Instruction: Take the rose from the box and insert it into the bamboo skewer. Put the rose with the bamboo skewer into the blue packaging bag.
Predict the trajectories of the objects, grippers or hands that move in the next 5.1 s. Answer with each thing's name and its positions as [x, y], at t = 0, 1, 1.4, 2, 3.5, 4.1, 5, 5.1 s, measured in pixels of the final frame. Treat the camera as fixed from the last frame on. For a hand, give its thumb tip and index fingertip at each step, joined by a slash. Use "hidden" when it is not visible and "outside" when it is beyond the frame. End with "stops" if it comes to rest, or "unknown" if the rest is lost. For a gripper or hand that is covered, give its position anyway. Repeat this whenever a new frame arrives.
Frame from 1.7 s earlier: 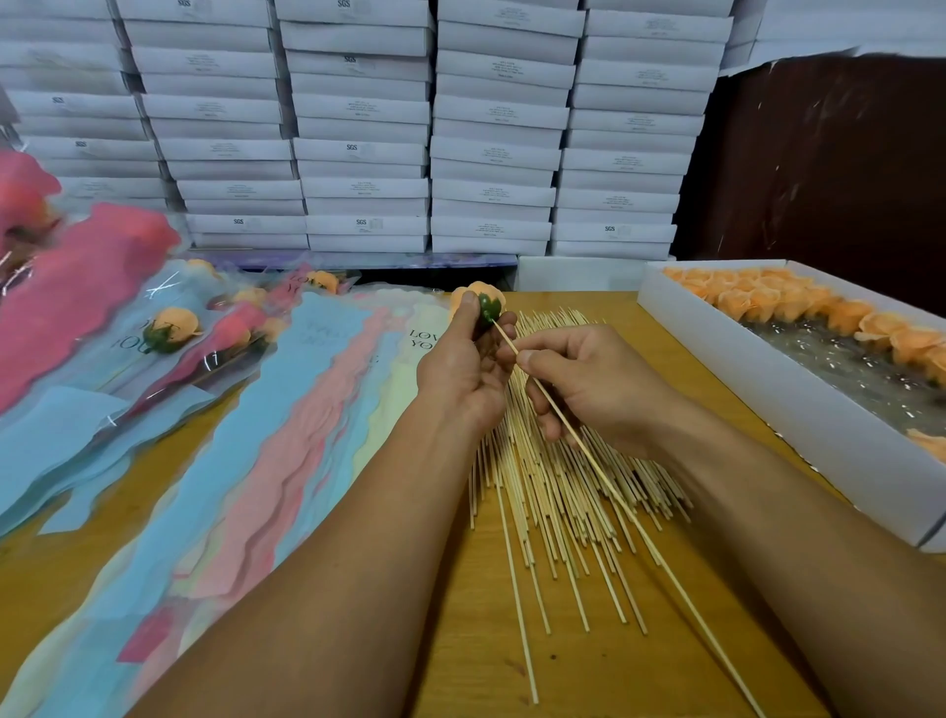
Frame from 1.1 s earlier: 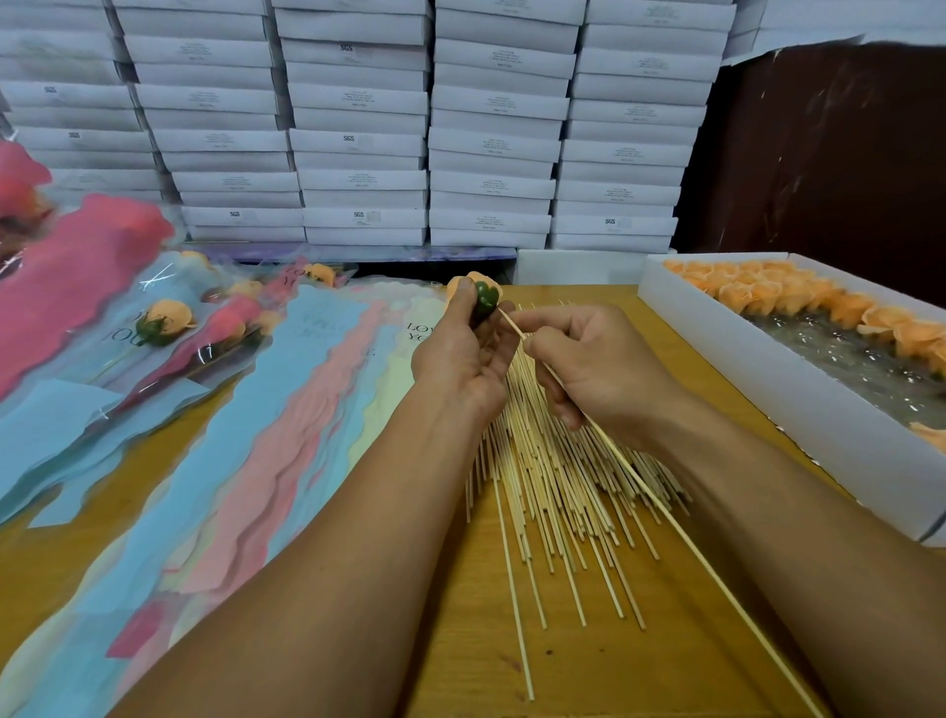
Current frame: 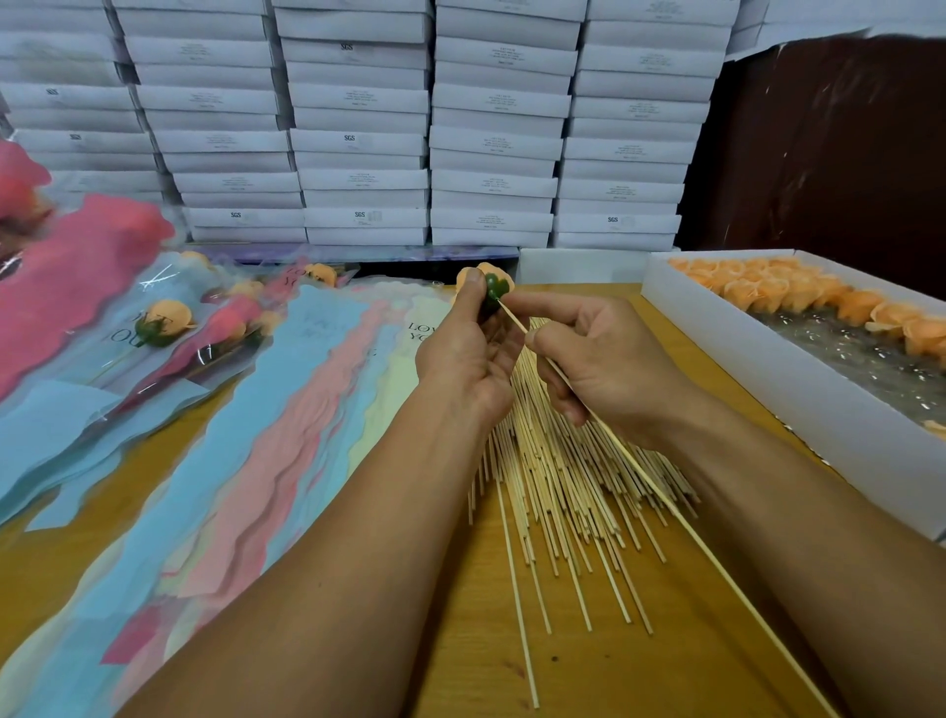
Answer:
orange rose head: [486, 286] [475, 275] [477, 278] [483, 290] [517, 305] [542, 290] [563, 279] [553, 277]
bamboo skewer: [662, 497] [654, 497] [646, 501] [624, 501] [649, 478] [625, 478] [611, 477] [610, 470]
blue wavy packaging bag: [225, 454] [225, 454] [225, 454] [225, 454] [225, 454] [216, 492] [478, 471] [454, 472]
left hand: [489, 273]/[501, 287] [489, 274]/[493, 292] [490, 280]/[495, 293] [499, 296]/[489, 320] [304, 360]/[294, 364] [323, 337]/[305, 362] [495, 304]/[434, 284] [474, 300]/[430, 326]
right hand: [533, 338]/[498, 292] [526, 338]/[499, 294] [516, 331]/[500, 299] [515, 343]/[500, 325] [545, 344]/[533, 325] [530, 344]/[536, 365] [531, 368]/[559, 358] [524, 370]/[557, 359]

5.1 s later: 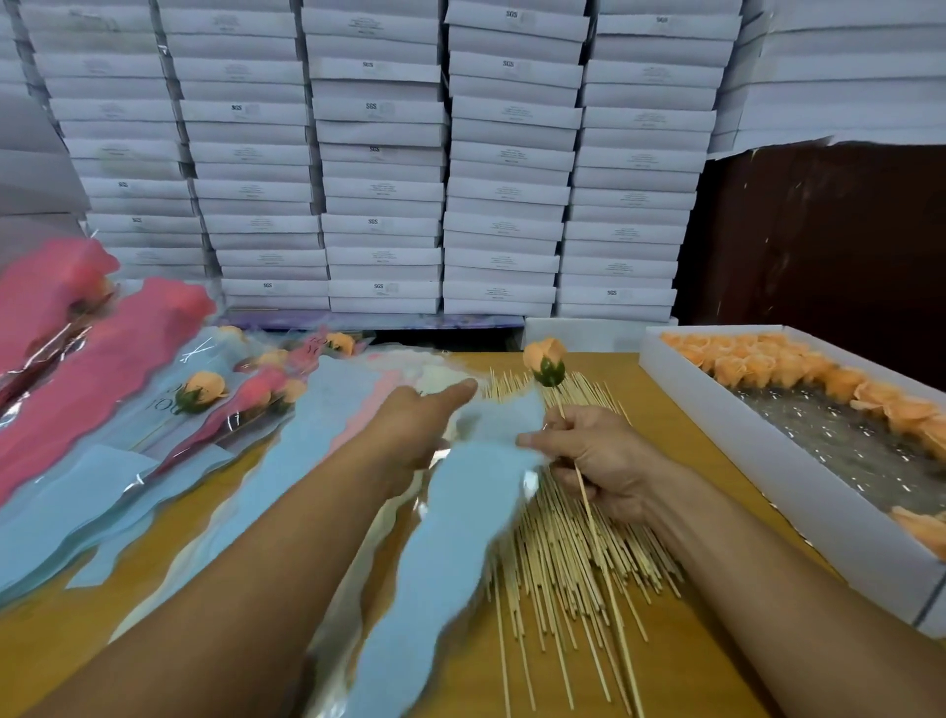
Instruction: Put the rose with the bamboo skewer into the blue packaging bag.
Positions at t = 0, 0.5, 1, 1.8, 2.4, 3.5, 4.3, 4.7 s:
orange rose head: [545, 361] [549, 358] [571, 350] [579, 361] [559, 375] [548, 317] [556, 305] [506, 323]
bamboo skewer: [599, 545] [604, 533] [587, 526] [573, 544] [575, 550] [642, 458] [534, 428] [519, 412]
blue wavy packaging bag: [448, 548] [507, 527] [509, 517] [520, 536] [518, 553] [454, 580] [449, 577] [473, 564]
left hand: [475, 380]/[436, 399] [462, 405]/[442, 382] [471, 394]/[449, 346] [483, 392]/[481, 358] [470, 399]/[470, 406] [485, 438]/[490, 446] [502, 457]/[520, 463] [493, 416]/[504, 419]
right hand: [520, 444]/[550, 436] [518, 416]/[553, 426] [522, 441]/[570, 420] [510, 456]/[560, 425] [498, 458]/[545, 435] [565, 330]/[547, 344] [542, 346]/[534, 356] [500, 378]/[491, 386]

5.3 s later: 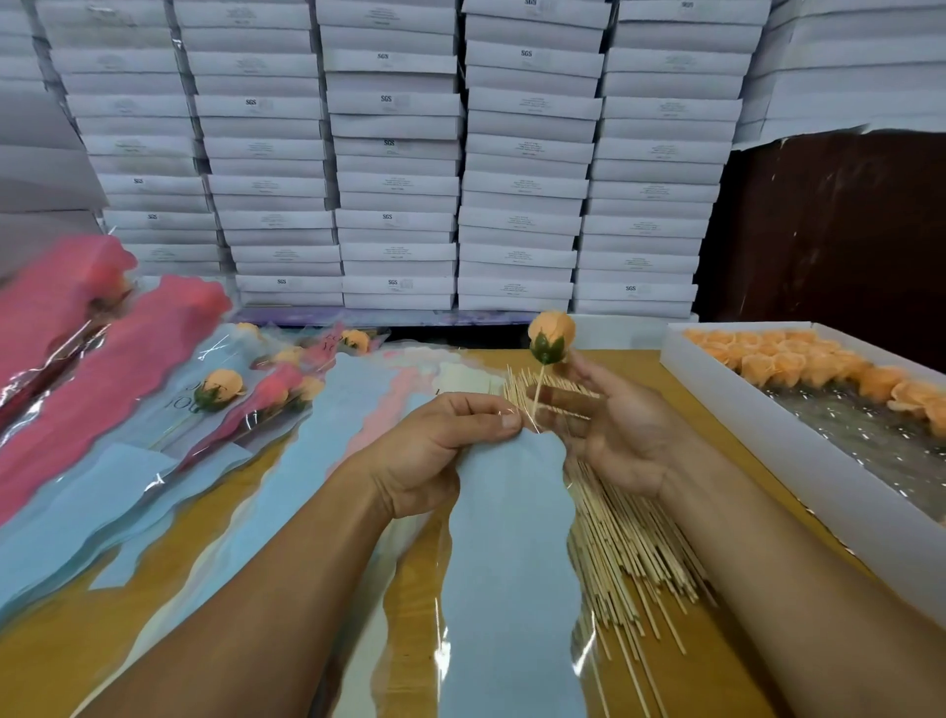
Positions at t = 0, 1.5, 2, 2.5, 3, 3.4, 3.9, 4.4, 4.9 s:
orange rose head: [551, 336] [535, 406] hidden hidden hidden hidden hidden hidden hidden
blue wavy packaging bag: [510, 577] [503, 571] [489, 564] [519, 566] [490, 562] [478, 557] [468, 506] [467, 505] [454, 503]
left hand: [523, 427]/[531, 433] [526, 410]/[540, 410] [509, 400]/[521, 400] [482, 373]/[471, 354] [490, 391]/[447, 439] [493, 525]/[483, 556] [476, 468]/[479, 484] [481, 448]/[477, 484] [450, 499]/[445, 522]
right hand: [561, 354]/[536, 369] [537, 366]/[521, 399] [508, 402]/[496, 422] [526, 421]/[523, 409] [558, 391]/[562, 379] [594, 373]/[607, 364] [530, 363]/[516, 406] [468, 442]/[460, 447] [482, 415]/[476, 423]

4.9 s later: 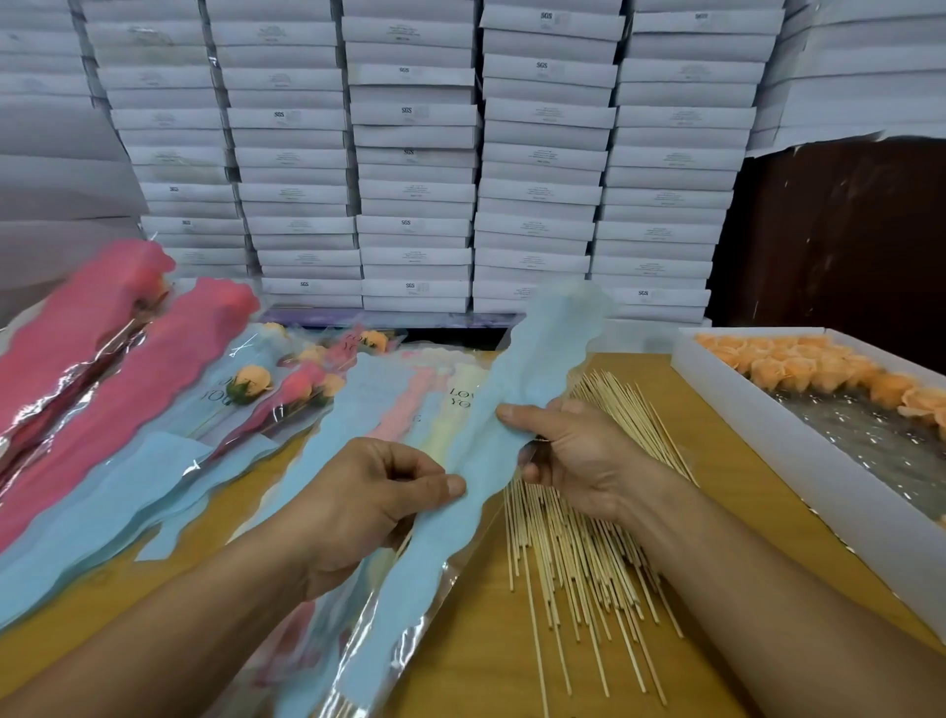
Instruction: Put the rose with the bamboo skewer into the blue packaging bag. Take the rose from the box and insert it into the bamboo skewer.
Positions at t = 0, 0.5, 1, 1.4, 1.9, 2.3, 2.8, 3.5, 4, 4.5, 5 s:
blue wavy packaging bag: [466, 481] [226, 353] [77, 366] [118, 371] [143, 368] [148, 356] [141, 385] stops
left hand: [462, 486]/[457, 507] [212, 353]/[213, 388] [50, 367]/[24, 340] [116, 408]/[87, 410] [147, 418]/[137, 413] [160, 400]/[140, 407] [372, 360]/[361, 356] [563, 414]/[558, 398] unknown
right hand: [493, 410]/[487, 418] [507, 416]/[497, 421] [515, 415]/[505, 417] [520, 411]/[510, 415] [522, 410]/[512, 414] [551, 394]/[539, 395] [564, 396]/[553, 395] [606, 379]/[606, 359] unknown

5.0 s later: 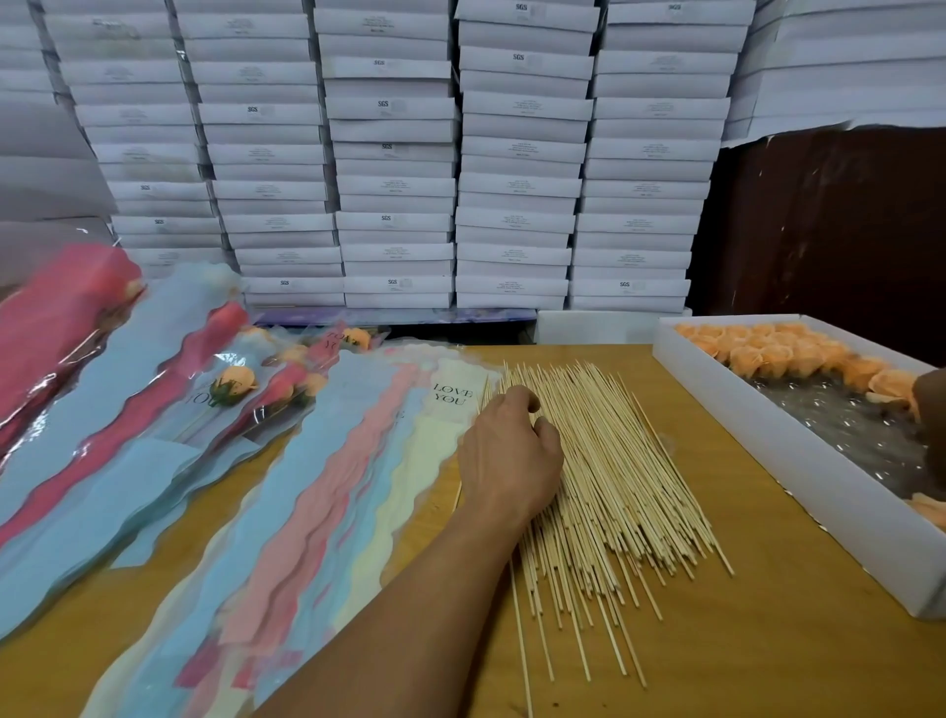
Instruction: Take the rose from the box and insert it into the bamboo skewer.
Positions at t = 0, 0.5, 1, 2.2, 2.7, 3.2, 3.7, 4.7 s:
orange rose head: hidden hidden hidden [529, 379] [523, 375] [508, 374] [500, 373] [479, 370]
bamboo skewer: hidden hidden hidden hidden hidden [637, 465] [634, 515] [642, 540]

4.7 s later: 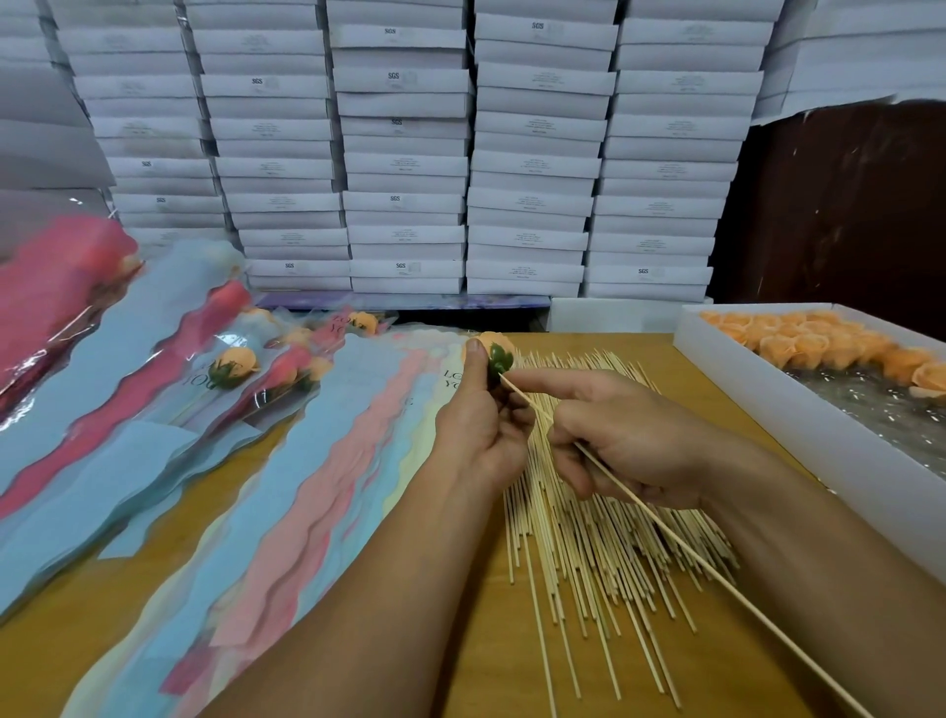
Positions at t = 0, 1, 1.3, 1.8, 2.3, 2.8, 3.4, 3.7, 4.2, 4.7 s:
orange rose head: [495, 354] [499, 354] [499, 354] [495, 355] [489, 357] [504, 349] [548, 338] [545, 342] stops
bamboo skewer: [680, 542] [694, 547] [689, 547] [683, 551] [669, 553] [668, 553] [661, 537] stops
left hand: [486, 339]/[511, 360] [494, 341]/[518, 360] [497, 341]/[518, 359] [502, 348]/[518, 365] [497, 352]/[508, 368] [487, 341]/[525, 381] [539, 389]/[545, 397] [446, 369]/[444, 377] [404, 387]/[368, 350] [409, 401]/[374, 382]
right hand: [554, 425]/[495, 362] [545, 403]/[509, 352] [543, 401]/[511, 352] [537, 399]/[514, 357] [535, 399]/[515, 386] [539, 393]/[520, 389] [574, 379]/[555, 370] [570, 384]/[554, 376] stops

